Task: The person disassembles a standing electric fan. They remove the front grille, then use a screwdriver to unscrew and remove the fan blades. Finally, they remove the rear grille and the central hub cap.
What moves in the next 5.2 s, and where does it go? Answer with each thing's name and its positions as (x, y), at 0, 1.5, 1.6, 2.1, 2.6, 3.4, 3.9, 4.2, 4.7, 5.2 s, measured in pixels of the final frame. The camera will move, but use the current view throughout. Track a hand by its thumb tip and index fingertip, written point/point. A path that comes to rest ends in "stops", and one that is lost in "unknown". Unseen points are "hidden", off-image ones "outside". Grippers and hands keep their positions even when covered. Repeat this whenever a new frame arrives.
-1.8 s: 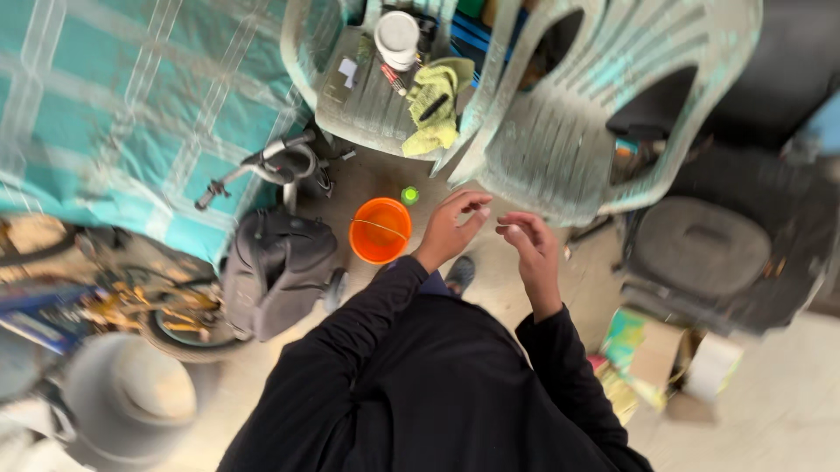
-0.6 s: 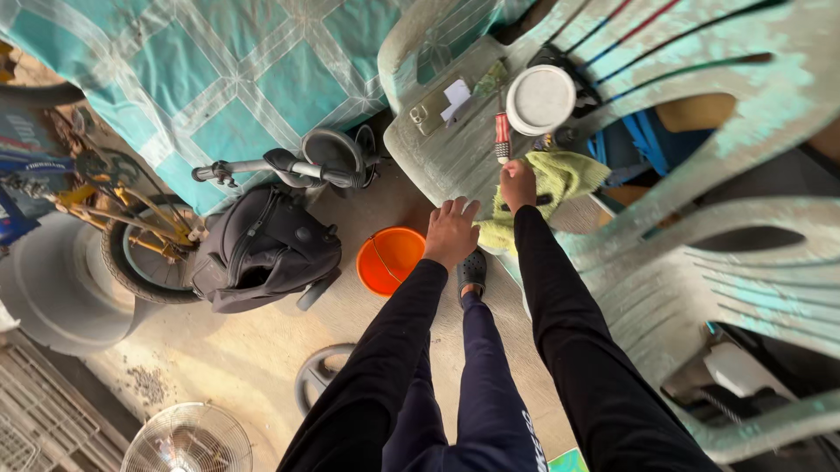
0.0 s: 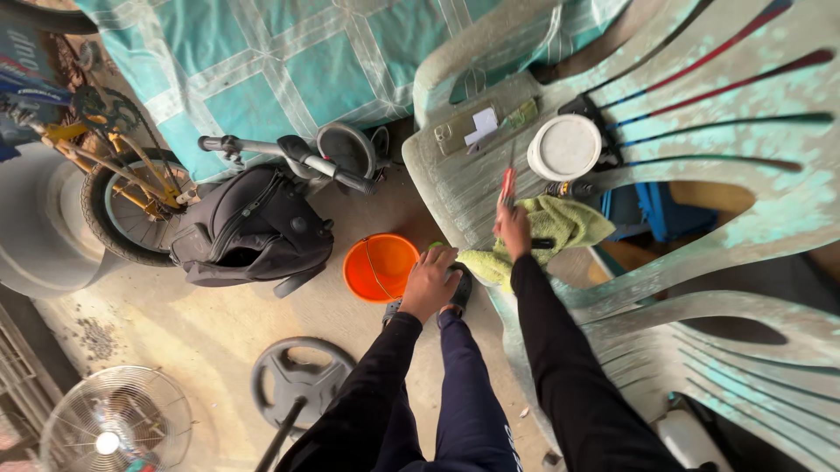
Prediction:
red-handled screwdriver: (508, 184) outside outside outside outside outside outside outside outside outside
left hand: (458, 275)/(455, 250) outside outside outside outside outside outside outside outside outside
right hand: (499, 203)/(499, 215) outside outside outside outside outside outside outside outside outside

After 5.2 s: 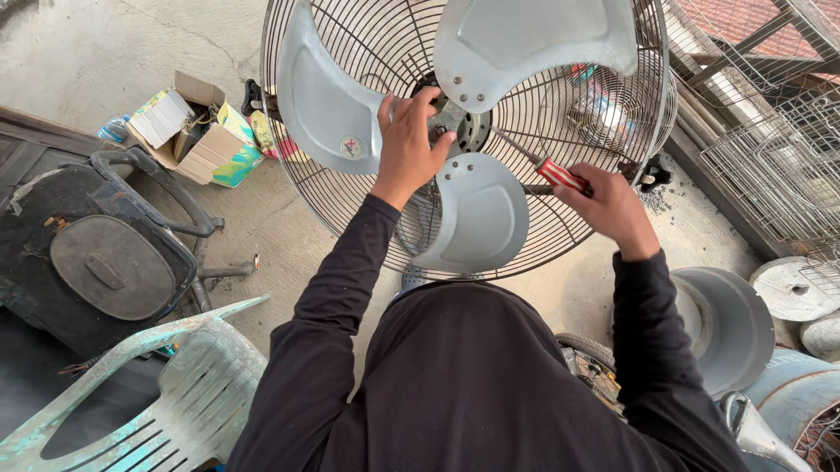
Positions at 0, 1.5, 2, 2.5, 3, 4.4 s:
red-handled screwdriver: (549, 169) (516, 153) (514, 159) (513, 156) (512, 154) (505, 173)
left hand: (454, 136)/(441, 92) (439, 127)/(436, 102) (441, 127)/(435, 101) (439, 125)/(433, 99) (439, 127)/(432, 100) (438, 148)/(432, 118)
right hand: (559, 191)/(564, 185) (532, 171)/(535, 172) (530, 174)/(529, 167) (531, 172)/(531, 169) (529, 171)/(529, 165) (518, 183)/(521, 189)

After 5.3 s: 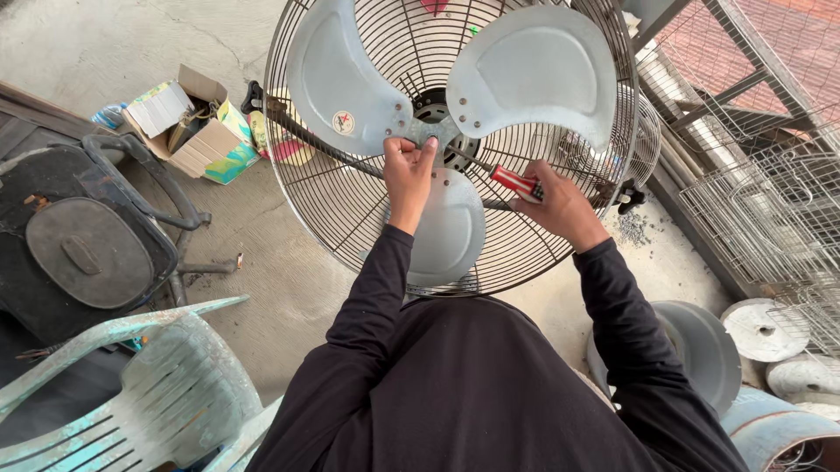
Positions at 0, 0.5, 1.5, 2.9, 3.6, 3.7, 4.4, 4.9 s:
red-handled screwdriver: (500, 176) (502, 174) (505, 185) (495, 165) (490, 167) (492, 166) (485, 174) (474, 195)
grey three-blade fan propeller: (432, 135) (432, 134) (430, 144) (389, 147) (388, 153) (386, 154) (386, 162) (376, 169)
left hand: (433, 139)/(412, 145) (429, 137)/(421, 151) (428, 146)/(411, 160) (387, 150)/(374, 162) (386, 158)/(373, 170) (384, 160)/(373, 171) (387, 168)/(373, 178) (378, 176)/(362, 186)
right hand: (514, 201)/(529, 177) (514, 200)/(528, 172) (522, 207)/(532, 183) (551, 191)/(562, 158) (549, 185)/(556, 164) (559, 187)/(555, 159) (543, 169)/(535, 187) (507, 211)/(494, 197)

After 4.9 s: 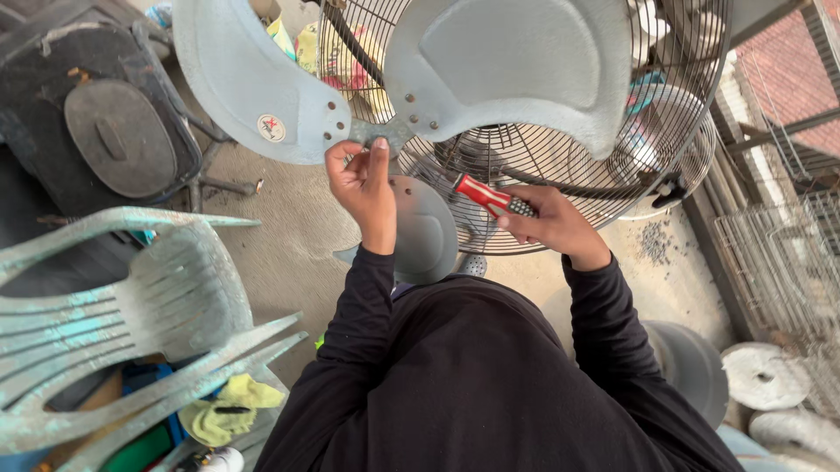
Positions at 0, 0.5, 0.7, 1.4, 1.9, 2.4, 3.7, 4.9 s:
red-handled screwdriver: (472, 190) (589, 240) (481, 250) (488, 209) (492, 192) (487, 210) (554, 333) (828, 391)
grey three-blade fan propeller: (381, 136) (328, 139) (328, 135) (321, 170) (313, 207) (358, 225) (484, 321) (661, 261)
standing fan with rear wire grille: (505, 98) (505, 98) (505, 98) (560, 51) (553, 62) (558, 94) stops
left hand: (380, 144)/(362, 150) (330, 138)/(309, 141) (331, 135)/(312, 139) (319, 171)/(303, 171) (312, 208)/(297, 207) (355, 231)/(347, 215) (471, 317)/(473, 307) (705, 268)/(702, 240)
right hand: (501, 216)/(494, 197) (555, 247)/(565, 241) (481, 262)/(485, 252) (501, 224)/(506, 217) (504, 210)/(501, 191) (494, 226)/(497, 220) (557, 340)/(553, 319) (786, 375)/(808, 378)

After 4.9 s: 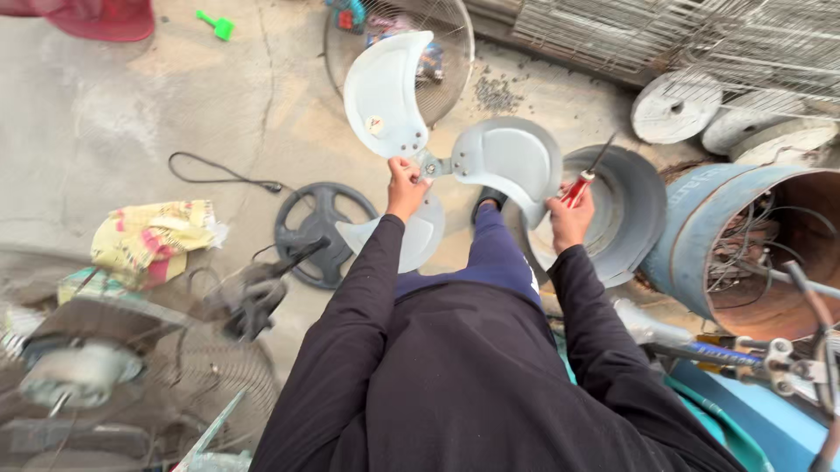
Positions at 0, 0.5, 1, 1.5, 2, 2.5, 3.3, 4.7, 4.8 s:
red-handled screwdriver: (581, 184) (571, 165) (520, 115) (511, 100) (499, 84) (482, 95) (355, 245) (271, 325) (274, 328)
grey three-blade fan propeller: (432, 167) (445, 161) (461, 113) (462, 123) (473, 106) stops
standing fan with rear wire grille: (85, 371) (85, 371) (85, 371) (85, 371) (85, 371) (85, 371) (218, 367) (192, 390) (188, 392)
left hand: (433, 178)/(408, 162) (452, 137)/(445, 119) (463, 85)/(465, 86) (461, 98)/(465, 96) (460, 84)/(454, 79) (465, 112)/(455, 107) (330, 370)/(326, 398) (329, 302)/(325, 296) (324, 310)/(310, 319)
right hand: (549, 199)/(564, 186) (548, 177)/(557, 170) (503, 123)/(509, 120) (495, 108)/(501, 106) (485, 93)/(489, 92) (479, 117)/(479, 114) (365, 266)/(348, 265) (288, 348)/(283, 338) (290, 350)/(283, 339)

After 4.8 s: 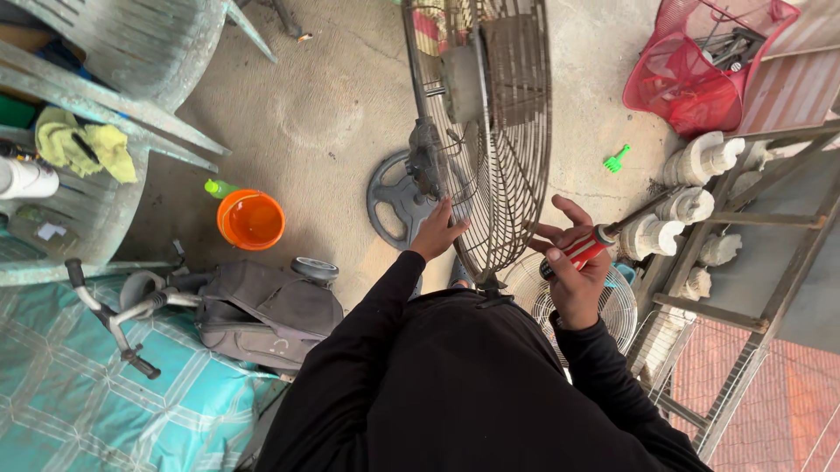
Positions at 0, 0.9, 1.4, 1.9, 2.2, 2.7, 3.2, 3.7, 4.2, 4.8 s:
red-handled screwdriver: (595, 241) (642, 242) (589, 218) (585, 198) (579, 204) (602, 228) (627, 227) (676, 264) (659, 251) (654, 173)
standing fan with rear wire grille: (479, 79) (547, 65) (466, 70) (442, 78) (460, 84) (505, 61) (501, 89) (513, 110) (511, 113) (535, 95)
left hand: (466, 222)/(450, 198) (523, 104)/(482, 37) (481, 100)/(445, 31) (489, 114)/(452, 44) (494, 125)/(462, 51) (484, 99)/(468, 11) (480, 98)/(478, 17) (462, 100)/(461, 35) (311, 43)/(330, 38) outside/(344, 9)
right hand: (551, 249)/(559, 239) (590, 247)/(601, 243) (545, 230)/(552, 229) (556, 217)/(551, 213) (547, 223)/(540, 215) (564, 220)/(572, 212) (570, 222)/(608, 197) (628, 257)/(644, 239) (624, 245)/(626, 234) (626, 169)/(635, 170)

